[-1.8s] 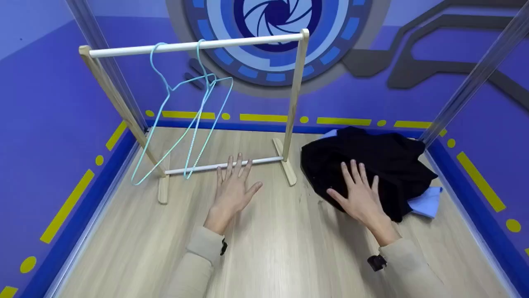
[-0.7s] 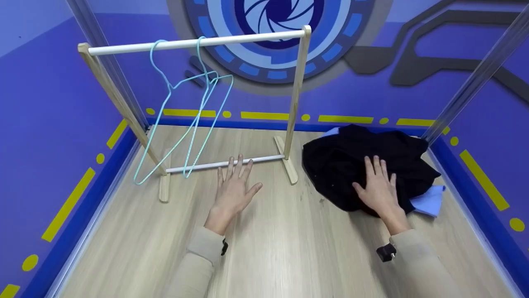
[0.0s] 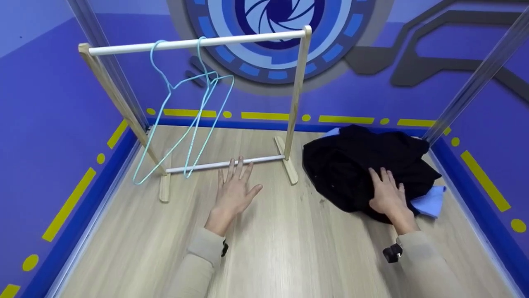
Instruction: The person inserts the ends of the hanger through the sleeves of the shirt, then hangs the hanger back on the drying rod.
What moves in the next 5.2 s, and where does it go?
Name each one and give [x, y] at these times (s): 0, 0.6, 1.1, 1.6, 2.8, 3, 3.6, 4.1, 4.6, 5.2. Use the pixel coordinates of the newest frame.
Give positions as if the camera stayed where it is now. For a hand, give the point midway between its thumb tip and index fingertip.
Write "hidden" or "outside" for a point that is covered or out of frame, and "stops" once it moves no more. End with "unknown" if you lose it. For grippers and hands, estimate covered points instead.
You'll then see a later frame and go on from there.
black shirt: [367, 168] [368, 169] [366, 169] [365, 170] [362, 171] [361, 172] [358, 173] [357, 174] [354, 176] [350, 178]
right hand: [375, 186] [383, 185] [380, 189] [377, 187] [362, 189] [360, 192] [355, 197] [351, 199] [346, 201] [337, 205]

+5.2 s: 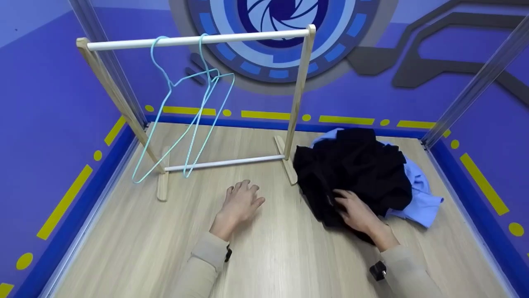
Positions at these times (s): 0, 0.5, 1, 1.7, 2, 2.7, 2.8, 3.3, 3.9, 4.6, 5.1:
black shirt: [350, 180] [345, 182] [338, 186] [331, 191] [328, 192] [326, 190] [326, 190] [325, 189] [323, 189] [320, 191] [316, 191]
right hand: [336, 206] [327, 211] [319, 219] [308, 230] [307, 232] [309, 218] [311, 214] [328, 190] [333, 192] [324, 195] [319, 196]

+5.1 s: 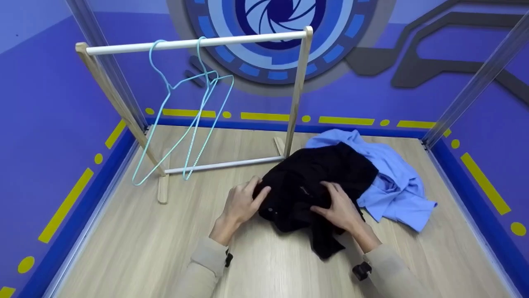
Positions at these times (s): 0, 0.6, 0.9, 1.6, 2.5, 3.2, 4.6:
black shirt: [316, 192] [315, 191] [312, 191] [306, 193] [302, 199] [299, 197] [300, 202]
right hand: [319, 197] [330, 190] [330, 191] [324, 195] [308, 200] [318, 186] [326, 226]

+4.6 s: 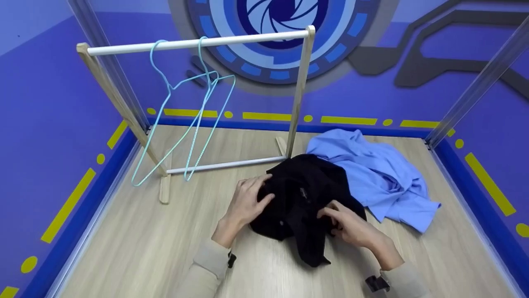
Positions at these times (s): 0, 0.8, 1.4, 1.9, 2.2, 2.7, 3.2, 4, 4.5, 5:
left hand: [276, 188] [274, 191] [271, 184] [271, 182] [273, 183] [275, 187] [268, 199] [249, 182] [245, 175] [240, 174]
right hand: [328, 227] [324, 221] [332, 191] [333, 182] [337, 182] [342, 176] [346, 175] stops

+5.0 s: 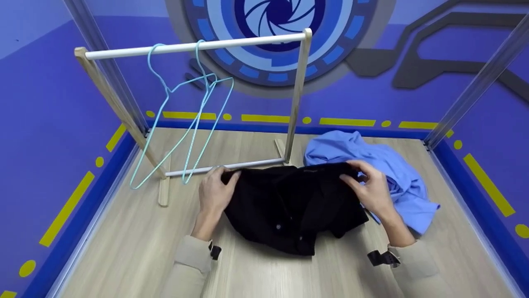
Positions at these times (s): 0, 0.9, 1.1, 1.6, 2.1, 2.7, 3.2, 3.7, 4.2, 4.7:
left hand: [239, 177] [264, 185] [271, 185] [275, 187] [274, 185] [265, 176] [258, 174] [252, 170] stops
right hand: [344, 173] [336, 176] [334, 177] [332, 182] [333, 182] [331, 186] [335, 208] [350, 218] [357, 194] [366, 170]

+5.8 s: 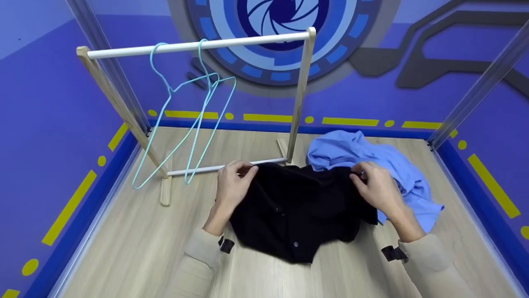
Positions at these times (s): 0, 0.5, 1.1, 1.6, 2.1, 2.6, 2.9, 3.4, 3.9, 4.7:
left hand: [259, 170] [265, 173] [269, 175] [268, 175] [268, 184] [265, 190] [260, 178] [254, 170] [254, 168] [243, 178]
right hand: [353, 176] [325, 186] [330, 185] [340, 174] [339, 167] [337, 170] [336, 177] [338, 177] [338, 174] [336, 171]

